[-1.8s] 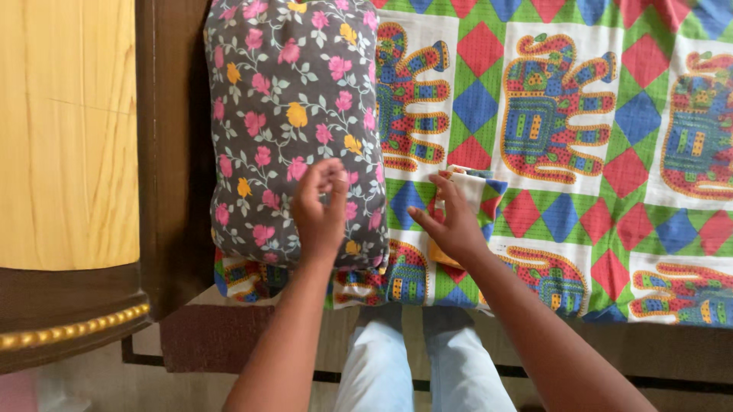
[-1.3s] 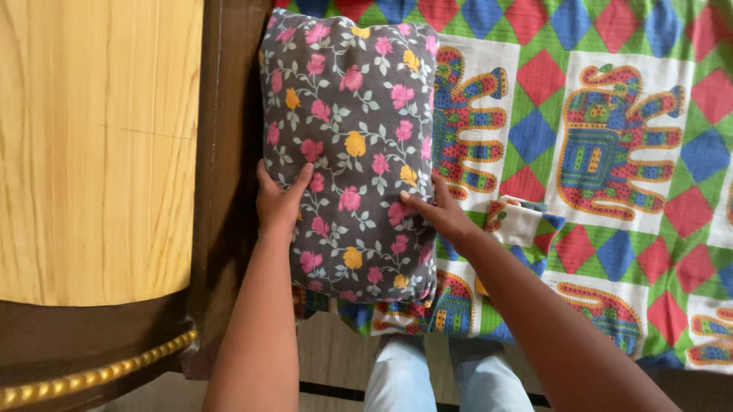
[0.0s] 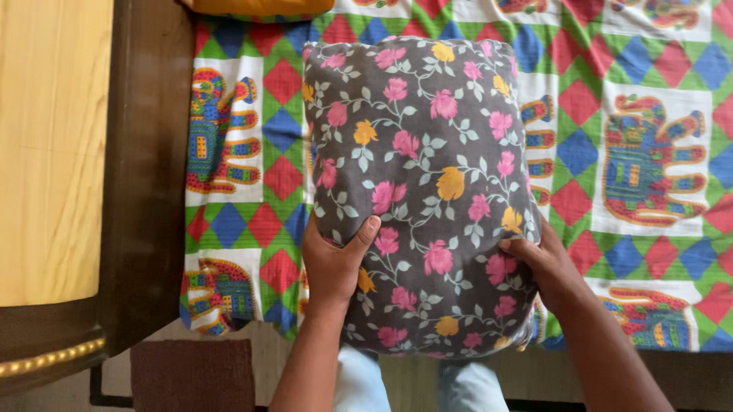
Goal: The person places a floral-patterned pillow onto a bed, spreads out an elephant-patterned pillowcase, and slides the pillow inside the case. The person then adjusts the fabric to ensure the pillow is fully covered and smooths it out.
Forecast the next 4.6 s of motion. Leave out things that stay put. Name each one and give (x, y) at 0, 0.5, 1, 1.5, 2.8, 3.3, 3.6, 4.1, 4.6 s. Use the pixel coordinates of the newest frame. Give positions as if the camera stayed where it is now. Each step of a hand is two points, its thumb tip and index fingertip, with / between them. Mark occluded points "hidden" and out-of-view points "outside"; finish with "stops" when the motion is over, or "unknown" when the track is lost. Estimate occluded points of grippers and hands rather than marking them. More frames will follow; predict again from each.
grey floral pillow: (418, 192) (551, 197) (544, 203) (555, 220) stops
elephant-patterned pillowcase: (429, 249) (429, 249) (429, 249) (441, 247) outside outside outside outside outside
left hand: (376, 218)/(345, 190) (555, 217)/(522, 195) (560, 234)/(516, 209) (460, 227)/(420, 205) outside outside outside outside unknown
right hand: (508, 244)/(503, 205) (666, 260)/(668, 213) (648, 260)/(657, 220) (591, 246)/(630, 193) outside outside outside outside outside

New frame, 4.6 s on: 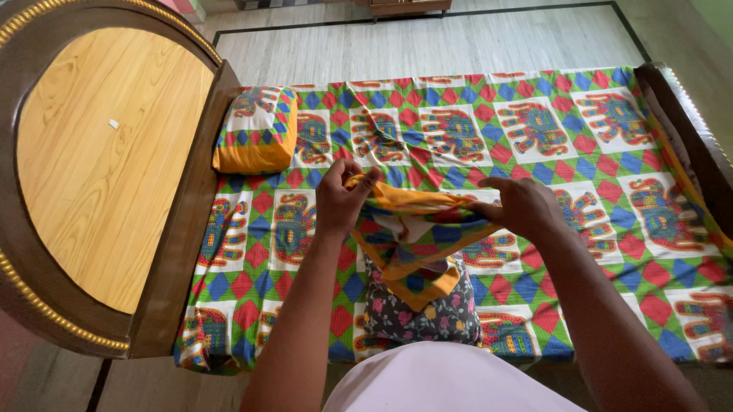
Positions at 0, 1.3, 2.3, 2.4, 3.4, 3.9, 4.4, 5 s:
elephant-patterned pillowcase: (418, 235) (410, 198) (401, 192) (404, 195) (411, 231) (415, 217) (419, 98) (403, 140)
left hand: (373, 169)/(361, 176) (332, 131)/(340, 119) (323, 118)/(320, 100) (323, 119)/(323, 100) (339, 175)/(350, 166) (350, 162)/(362, 158) (370, 55)/(380, 46) (355, 176)/(353, 174)
right hand: (475, 208)/(485, 185) (512, 141)/(533, 133) (512, 154)/(512, 142) (519, 149)/(513, 143) (527, 188)/(518, 187) (508, 165)/(503, 164) (504, 53)/(506, 55) (459, 165)/(460, 162)

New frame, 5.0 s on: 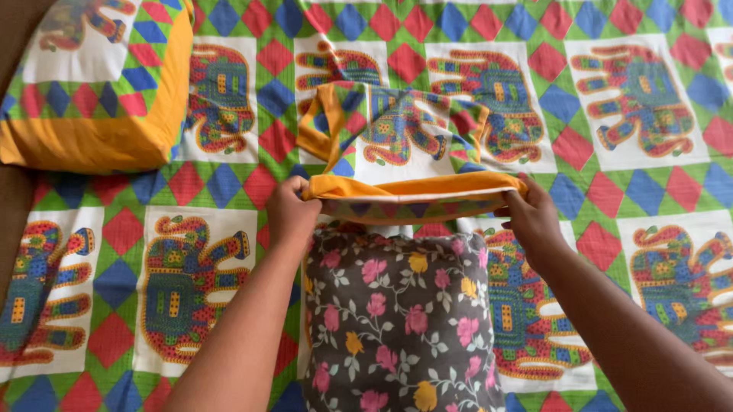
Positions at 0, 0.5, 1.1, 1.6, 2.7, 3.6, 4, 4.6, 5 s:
grey floral pillow: (401, 334) (394, 354) (401, 343) (402, 349) (435, 383) (426, 396) (433, 394) (416, 387) (417, 377)
elephant-patterned pillowcase: (403, 149) (399, 157) (392, 163) (381, 177) (400, 182) (405, 204) (409, 202) (410, 206) (412, 211)
left hand: (313, 202)/(309, 196) (324, 219)/(328, 205) (325, 227)/(322, 218) (345, 288)/(338, 280) (367, 293)/(350, 256) (463, 315)/(476, 279) (466, 262)/(467, 250) (391, 291)/(398, 270) (322, 282)/(324, 264)
right hand: (506, 189)/(508, 175) (340, 303)/(350, 257) (400, 258)/(391, 240) (353, 269)/(339, 222) (478, 257)/(489, 245) (464, 276)/(484, 230) (451, 288)/(459, 278) (451, 291)/(448, 286) (448, 305)/(448, 285)

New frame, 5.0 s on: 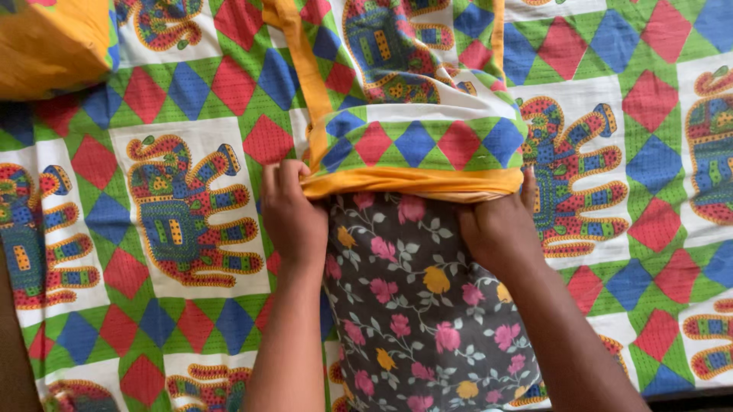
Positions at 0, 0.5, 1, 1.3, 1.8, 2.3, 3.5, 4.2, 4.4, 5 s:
grey floral pillow: (426, 286) (432, 287) (418, 301) (437, 315) (431, 309) (438, 294) (422, 280) (389, 292) (409, 315) (392, 301)
elephant-patterned pillowcase: (407, 82) (385, 74) (387, 106) (404, 132) (374, 156) (366, 138) (375, 127) (397, 146) (404, 159) (303, 198)
left hand: (303, 193)/(300, 172) (292, 220)/(297, 202) (307, 216)/(304, 209) (345, 317)/(346, 295) (374, 296)/(332, 254) (472, 152)/(472, 153) (305, 207)/(307, 211) (308, 243)/(303, 223) (338, 279)/(331, 268) (266, 335)/(269, 318)
right hand: (460, 202)/(459, 177) (319, 251)/(316, 216) (352, 210)/(356, 187) (357, 211)/(363, 186) (409, 307)/(440, 251) (473, 238)/(477, 209) (317, 283)/(328, 228) (366, 222)/(372, 187) (361, 215)/(371, 182) (333, 346)/(317, 310)

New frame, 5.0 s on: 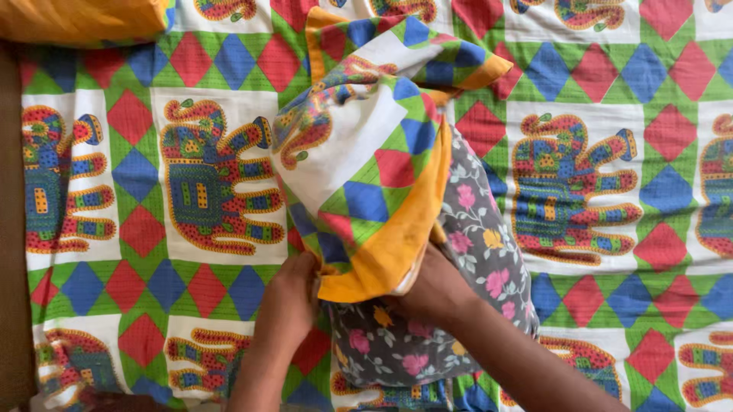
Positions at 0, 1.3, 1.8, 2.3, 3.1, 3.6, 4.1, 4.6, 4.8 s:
grey floral pillow: (441, 257) (435, 253) (423, 258) (302, 261) (326, 265) (292, 261) (302, 269) (305, 277) (282, 273)
elephant-patterned pillowcase: (366, 149) (401, 101) (376, 106) (320, 95) (297, 100) (329, 92) (350, 89) (322, 110) (303, 113)
left hand: (312, 277)/(316, 262) (482, 165)/(470, 163) (448, 130)/(440, 122) (218, 144)/(203, 123) (288, 180)/(301, 163) (259, 133)/(240, 127) (312, 134)/(292, 119) (311, 211)/(292, 173) (262, 198)/(241, 179)
right hand: (377, 295)/(365, 259) (463, 175)/(467, 155) (443, 239)/(443, 200) (290, 214)/(314, 186) (291, 203)/(291, 168) (259, 200)/(290, 132) (271, 229)/(278, 168) (277, 226)/(282, 198) (323, 217)/(324, 200)

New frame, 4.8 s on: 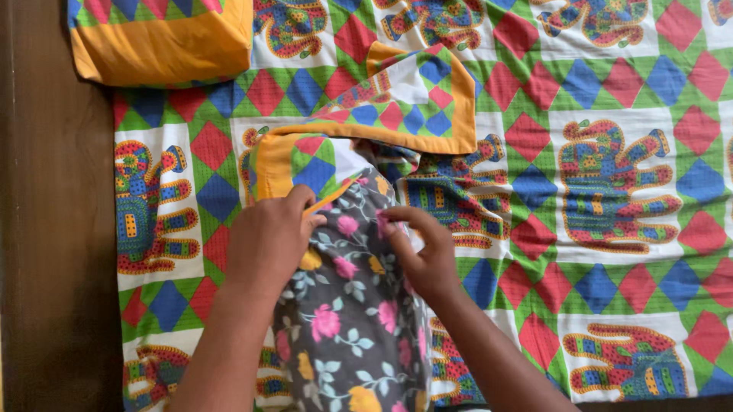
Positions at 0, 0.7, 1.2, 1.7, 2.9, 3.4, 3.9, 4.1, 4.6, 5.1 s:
grey floral pillow: (349, 292) (316, 289) (325, 322) (335, 305) (663, 251) (672, 246) (647, 235) (631, 229) (587, 222) (521, 230)
elephant-patterned pillowcase: (366, 128) (329, 144) (329, 199) (332, 183) (732, 86) outside outside (713, 73) (601, 73) (522, 106)
left hand: (325, 215)/(305, 197) (243, 215)/(240, 214) (292, 306)/(273, 299) (257, 281)/(252, 276) (627, 171)/(616, 152) (693, 121)/(674, 100) (682, 135)/(663, 138) (689, 182)/(671, 184) (606, 168)/(621, 151) (501, 214)/(521, 195)
right hand: (387, 232)/(386, 215) (391, 206)/(388, 199) (397, 258)/(391, 241) (401, 297)/(398, 285) (695, 238)/(683, 222) (684, 232)/(667, 196) (606, 224)/(666, 164) (597, 206)/(630, 172) (622, 194)/(637, 185) (562, 189)/(566, 172)

